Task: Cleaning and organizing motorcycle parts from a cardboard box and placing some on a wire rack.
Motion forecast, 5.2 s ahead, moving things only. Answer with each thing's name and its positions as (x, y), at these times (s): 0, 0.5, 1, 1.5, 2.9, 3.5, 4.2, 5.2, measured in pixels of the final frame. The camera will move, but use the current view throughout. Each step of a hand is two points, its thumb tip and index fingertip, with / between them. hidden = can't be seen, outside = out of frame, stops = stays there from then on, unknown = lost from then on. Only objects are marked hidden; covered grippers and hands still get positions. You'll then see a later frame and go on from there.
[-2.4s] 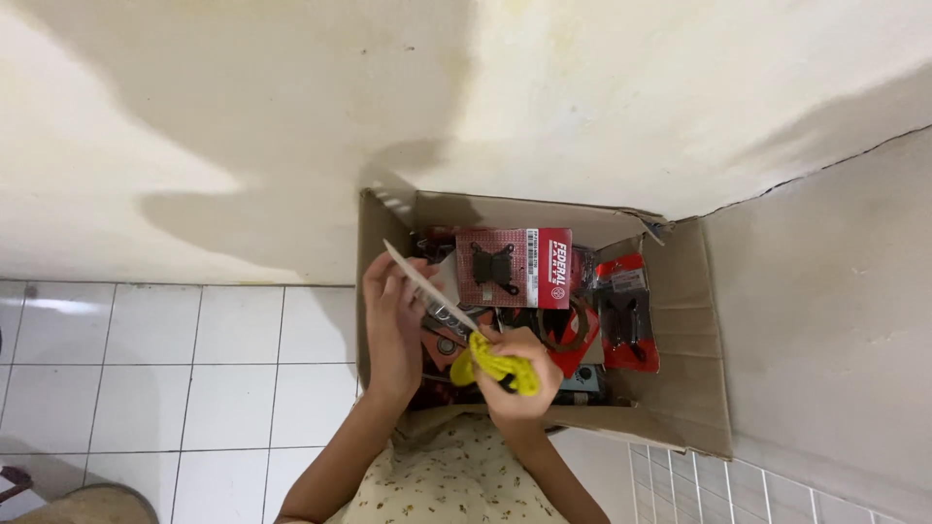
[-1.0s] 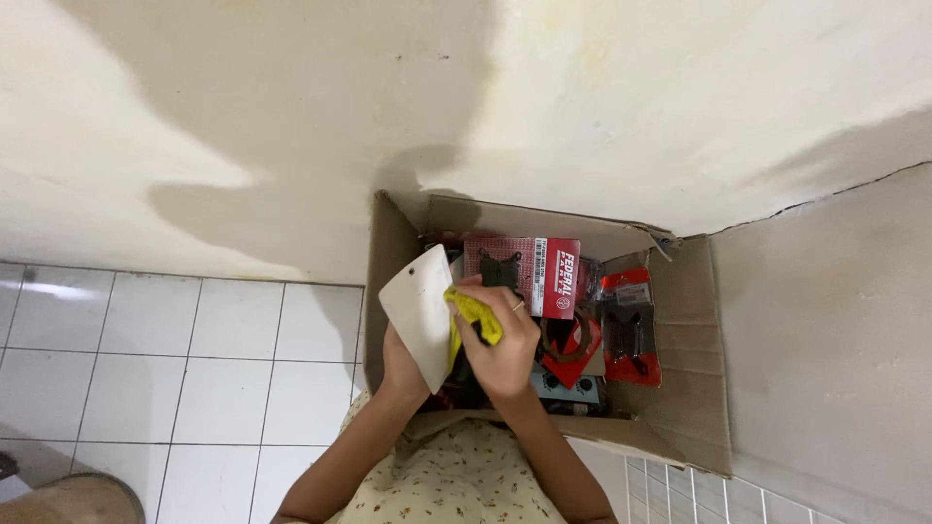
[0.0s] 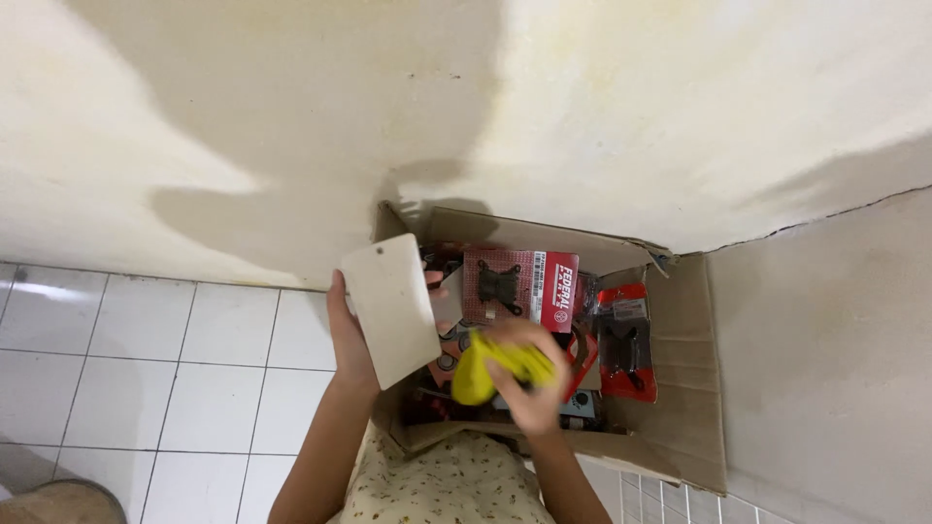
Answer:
small white-backed packet of springs: (390, 309) (426, 327) (454, 349) (433, 342) (424, 326) (403, 302) (393, 297) (448, 310)
yellow and black cleaning cloth: (498, 368) (490, 464) (501, 289) (493, 295) (466, 346) (445, 361) (444, 377) (453, 356)
left hand: (340, 274)/(415, 256) (378, 284)/(458, 291) (417, 287)/(457, 258) (396, 290)/(436, 260) (370, 304)/(399, 259) (351, 287)/(381, 237) (332, 282)/(357, 229) (400, 290)/(442, 256)
right hand: (485, 359)/(497, 339) (537, 389)/(491, 363) (450, 307)/(446, 290) (459, 307)/(454, 290) (430, 365)/(422, 341) (425, 363)/(431, 331) (444, 363)/(454, 343) (456, 341)/(470, 324)

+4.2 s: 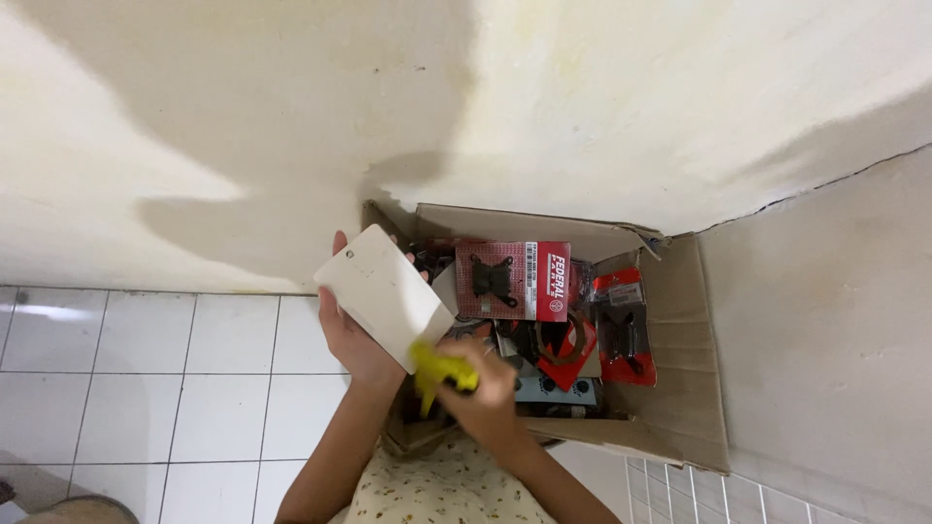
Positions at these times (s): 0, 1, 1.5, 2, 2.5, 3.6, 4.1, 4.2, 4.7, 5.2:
small white-backed packet of springs: (384, 297) (440, 306) (448, 314) (446, 317) (388, 317) (379, 310) (425, 324) (419, 325) (435, 321) (433, 334)
yellow and black cleaning cloth: (441, 373) (448, 351) (439, 323) (435, 334) (459, 353) (446, 365) (446, 354) (445, 345) (438, 331) (471, 311)
left hand: (321, 285)/(343, 231) (390, 289)/(431, 252) (405, 316)/(447, 278) (410, 320)/(438, 282) (348, 297)/(358, 249) (333, 303)/(361, 241) (390, 346)/(454, 307) (386, 342)/(443, 307) (402, 302)/(448, 269) (399, 289)/(457, 277)
right hand: (440, 359)/(449, 338) (450, 336)/(464, 318) (421, 331)/(433, 308) (429, 326)/(443, 304) (451, 337)/(466, 322) (444, 371)/(451, 338) (443, 357)/(452, 337) (446, 344)/(455, 322) (447, 329)/(449, 305) (441, 315)/(442, 309)

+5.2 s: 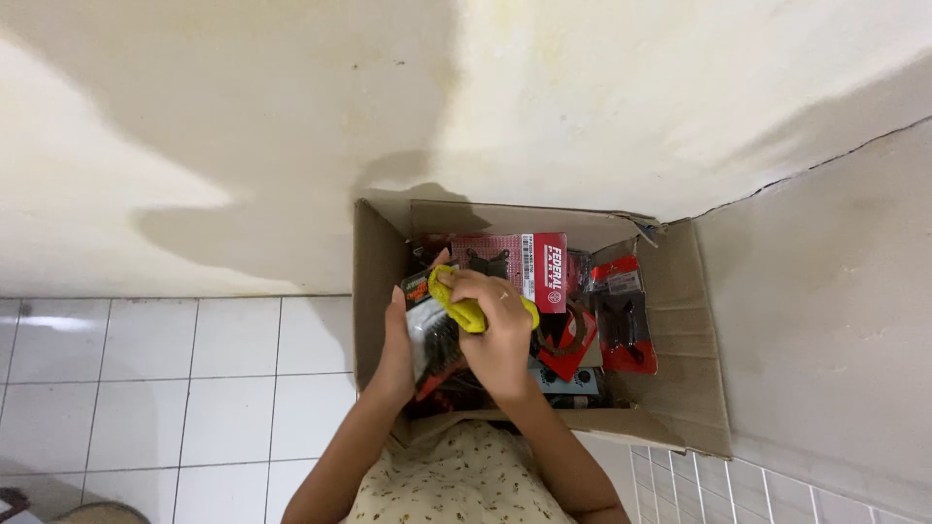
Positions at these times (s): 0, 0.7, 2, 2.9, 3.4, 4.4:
small white-backed packet of springs: (433, 330) (427, 327) (436, 311) (386, 290) (411, 311) (395, 295)
yellow and black cleaning cloth: (469, 306) (487, 301) (465, 322) (460, 350) (466, 312) (474, 339)
left hand: (396, 286)/(454, 272) (388, 286)/(431, 253) (400, 275)/(446, 251) (315, 274)/(366, 219) (343, 278)/(408, 238) (321, 267)/(374, 220)
right hand: (439, 311)/(440, 305) (460, 309)/(454, 293) (447, 339)/(436, 321) (424, 373)/(447, 371) (458, 313)/(469, 290) (441, 361)/(444, 350)

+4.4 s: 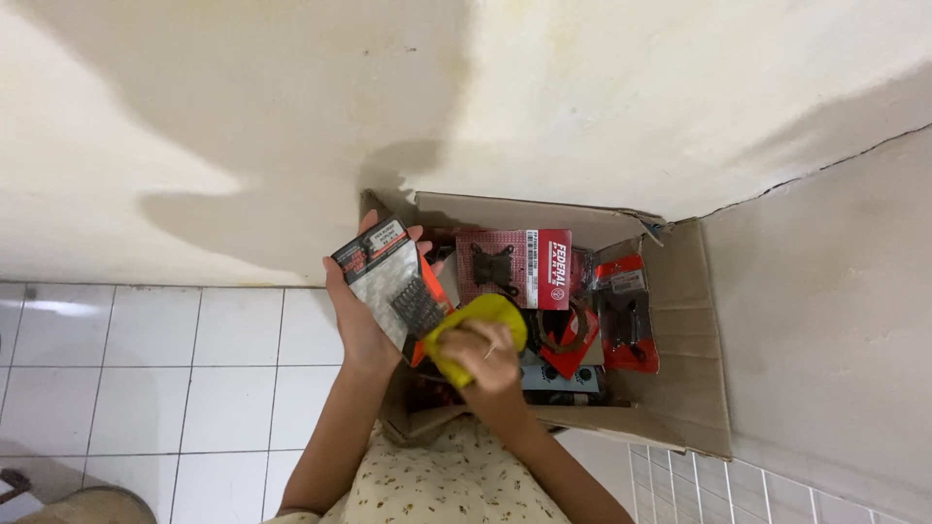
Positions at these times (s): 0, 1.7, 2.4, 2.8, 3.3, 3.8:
small white-backed packet of springs: (396, 288) hidden outside outside outside outside
yellow and black cleaning cloth: (473, 335) (537, 384) stops

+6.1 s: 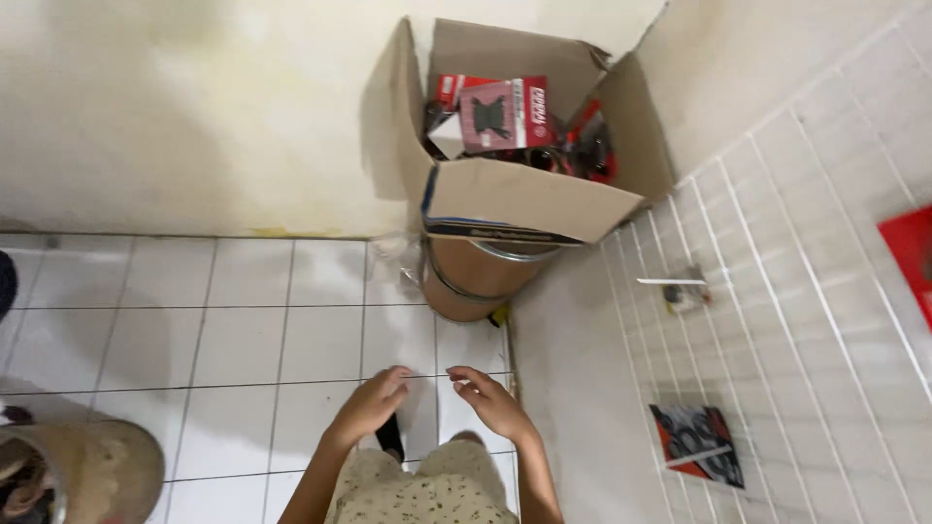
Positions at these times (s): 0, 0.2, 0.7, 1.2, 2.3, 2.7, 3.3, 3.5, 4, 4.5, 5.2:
yellow and black cleaning cloth: hidden (528, 165) (528, 165) (508, 197) (544, 113) (531, 99) (508, 32) (473, 48) (478, 78) (501, 8) (444, 15)
red Federal Parts brake pad pack: (502, 115) (502, 115) (502, 115) (502, 115) (502, 121) (497, 108) (483, 86) (462, 137) (463, 183) (472, 142) (473, 130)
left hand: (409, 386)/(404, 375) (350, 357)/(347, 356) (394, 154)/(395, 153) (422, 132)/(413, 111) outside (487, 132)/(510, 149) (473, 30)/(454, 11) (437, 59)/(456, 45) (453, 110)/(473, 123) (420, 46)/(466, 58) (424, 86)/(445, 73)
right hand: (461, 384)/(454, 373) (438, 347)/(425, 340) outside/(505, 3) (512, 213)/(513, 199) (527, 95)/(538, 100) (521, 85)/(526, 87) (491, 26)/(485, 33) (461, 34)/(457, 48) (473, 86)/(466, 80) (494, 44)/(499, 4) (436, 68)/(422, 33)

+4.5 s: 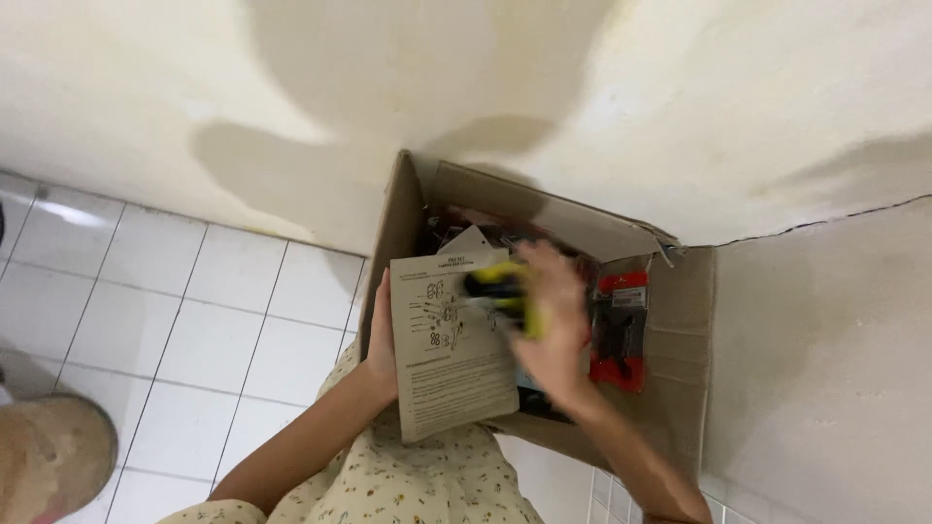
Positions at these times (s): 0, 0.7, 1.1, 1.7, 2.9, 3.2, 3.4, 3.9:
yellow and black cleaning cloth: (502, 295) (410, 300) (428, 283) (397, 323) (436, 276) (440, 284) (481, 258) (483, 255)
red Federal Parts brake pad pack: (453, 345) (459, 322) (453, 335) (435, 277) (471, 331) (459, 321) (436, 307) (436, 310)
left hand: (386, 271)/(459, 274) (384, 317)/(420, 298) (386, 282)/(457, 289) (371, 288)/(420, 260) (420, 270)/(454, 262) (406, 275)/(455, 266) (369, 266)/(449, 267) (370, 252)/(450, 259)
right hand: (490, 309)/(509, 266) (388, 344)/(378, 287) (404, 332)/(393, 284) (383, 347)/(382, 291) (399, 321)/(405, 257) (401, 331)/(403, 267) (430, 298)/(445, 242) (453, 277)/(464, 228)

